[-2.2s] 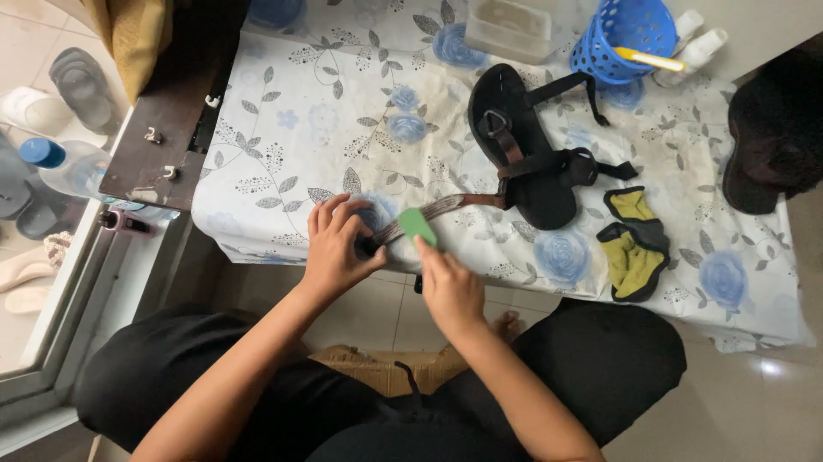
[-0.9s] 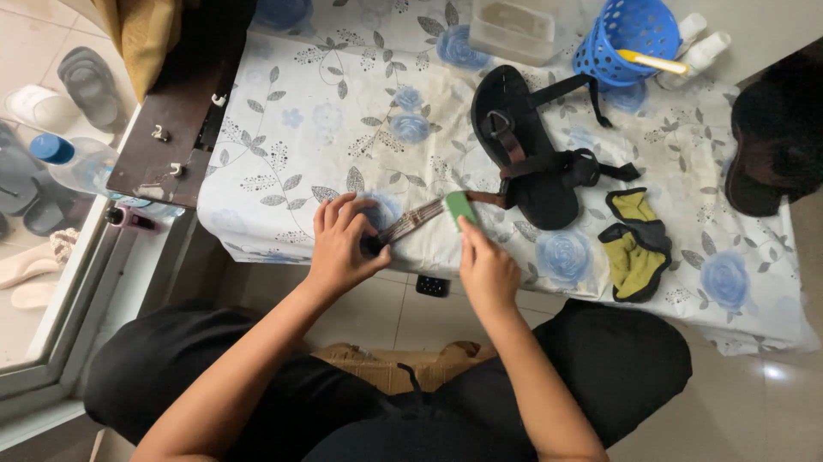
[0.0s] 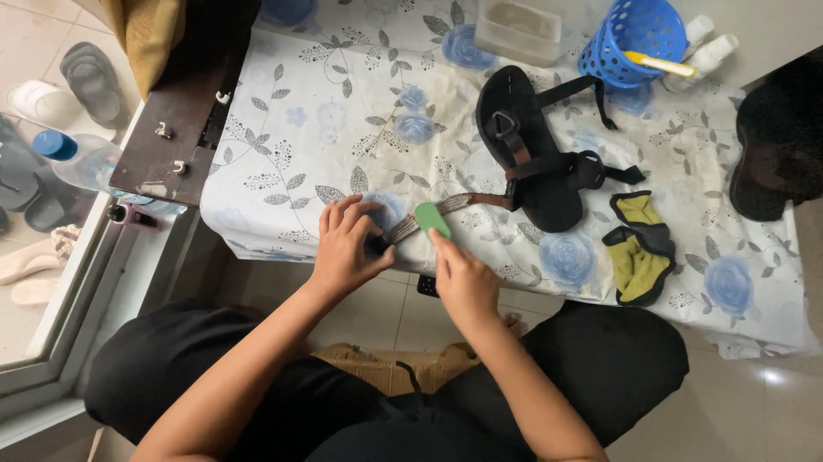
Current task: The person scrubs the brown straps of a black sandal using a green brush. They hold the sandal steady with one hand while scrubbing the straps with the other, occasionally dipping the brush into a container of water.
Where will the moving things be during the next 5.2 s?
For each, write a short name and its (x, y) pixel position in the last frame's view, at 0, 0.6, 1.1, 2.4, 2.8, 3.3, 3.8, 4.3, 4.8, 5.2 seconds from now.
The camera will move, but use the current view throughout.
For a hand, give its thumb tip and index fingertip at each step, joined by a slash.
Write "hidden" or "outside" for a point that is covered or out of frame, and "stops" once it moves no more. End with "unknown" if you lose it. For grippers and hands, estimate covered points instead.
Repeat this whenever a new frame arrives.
green scrub brush: (432, 221) (422, 236) (457, 210) (430, 223) (427, 229) (405, 245) (452, 213) (464, 205) (429, 224) (434, 221)
right hand: (439, 253)/(428, 233) (430, 267)/(422, 245) (461, 242)/(457, 219) (438, 256)/(427, 233) (433, 261)/(424, 242) (413, 274)/(404, 257) (458, 243)/(450, 224) (467, 236)/(468, 214) (437, 254)/(426, 235) (442, 251)/(433, 230)

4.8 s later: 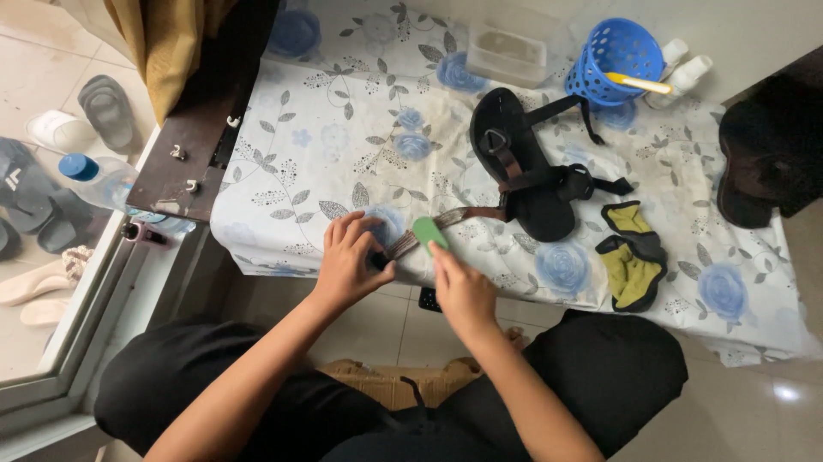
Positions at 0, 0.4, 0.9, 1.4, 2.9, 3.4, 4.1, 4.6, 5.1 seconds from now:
green scrub brush: (430, 235) (434, 232) (415, 254) (456, 233) (456, 226) (455, 221) (450, 224) (461, 216) (414, 245)
right hand: (438, 263)/(427, 246) (442, 260)/(433, 240) (422, 283)/(415, 263) (461, 265)/(455, 243) (460, 255)/(456, 236) (458, 249)/(452, 229) (455, 255)/(449, 234) (462, 244)/(458, 225) (422, 274)/(413, 258)

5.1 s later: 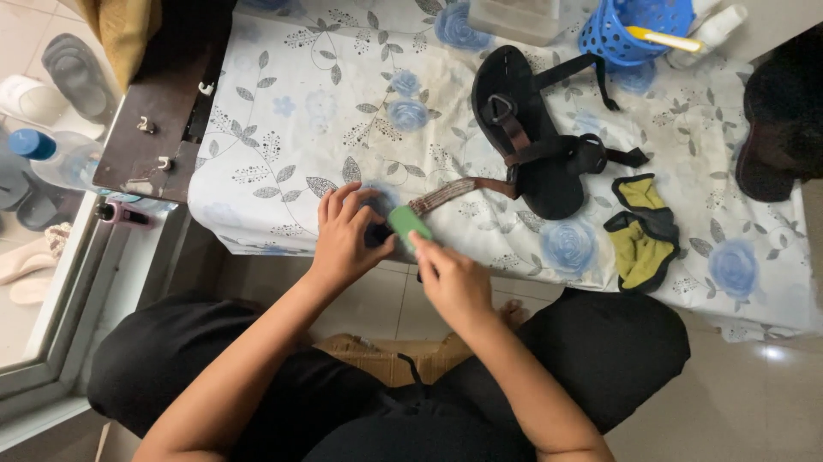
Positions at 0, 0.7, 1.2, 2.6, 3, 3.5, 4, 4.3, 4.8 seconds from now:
green scrub brush: (409, 226) (438, 205) (401, 234) (454, 195) (451, 194) (399, 232) (417, 217) (400, 232) (424, 212)
right hand: (418, 257)/(408, 239) (447, 236)/(437, 214) (412, 263)/(402, 248) (456, 224)/(450, 203) (454, 225)/(447, 202) (409, 261)/(398, 245) (428, 245)/(417, 228) (406, 263)/(399, 244) (432, 241)/(423, 221)

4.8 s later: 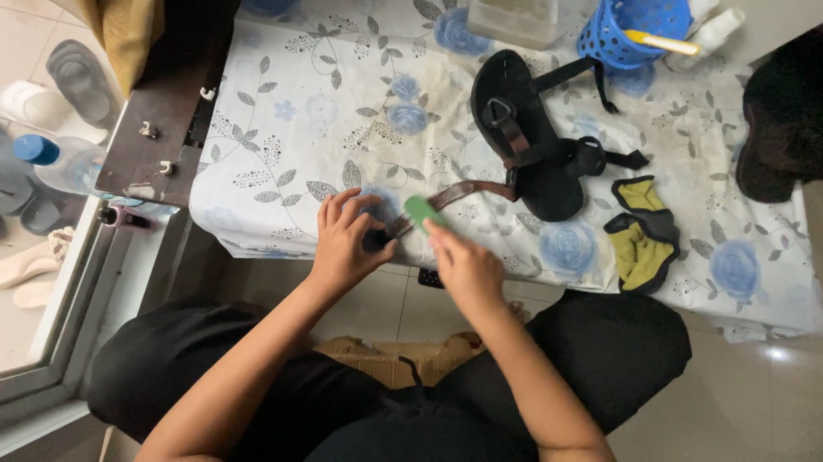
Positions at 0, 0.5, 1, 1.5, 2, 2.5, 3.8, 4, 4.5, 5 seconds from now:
green scrub brush: (424, 214) (452, 197) (420, 223) (405, 237) (437, 209) (460, 189) (426, 222) (445, 213) (452, 213) (403, 241)
right hand: (433, 243)/(423, 223) (458, 228)/(453, 205) (433, 253)/(421, 235) (418, 268)/(409, 248) (447, 240)/(436, 216) (465, 221)/(459, 196) (440, 253)/(428, 233) (450, 245)/(443, 226) (457, 247)/(448, 224) (416, 274)/(402, 255)

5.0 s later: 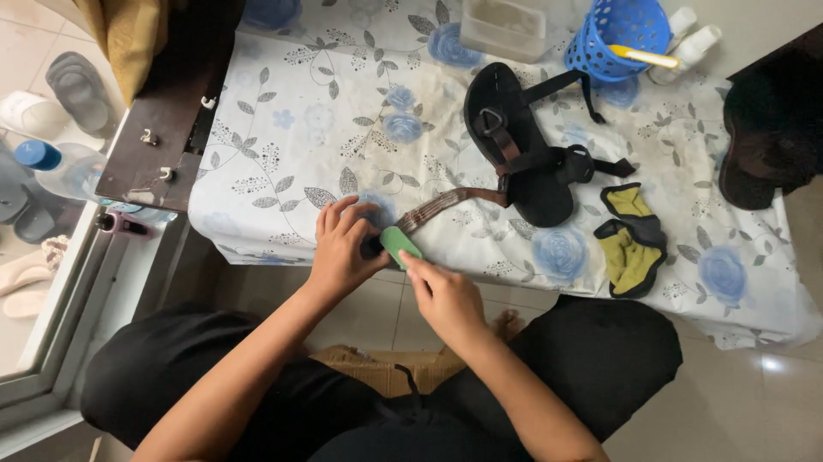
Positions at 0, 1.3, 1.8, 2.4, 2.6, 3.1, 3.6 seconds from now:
green scrub brush: (400, 245) (427, 215) (450, 200) (395, 237) (453, 196) (434, 207) (396, 238)
right hand: (413, 277)/(399, 259) (433, 244)/(425, 222) (456, 231)/(451, 208) (404, 267)/(394, 248) (459, 226)/(455, 204) (441, 238)/(432, 215) (404, 265)/(394, 245)

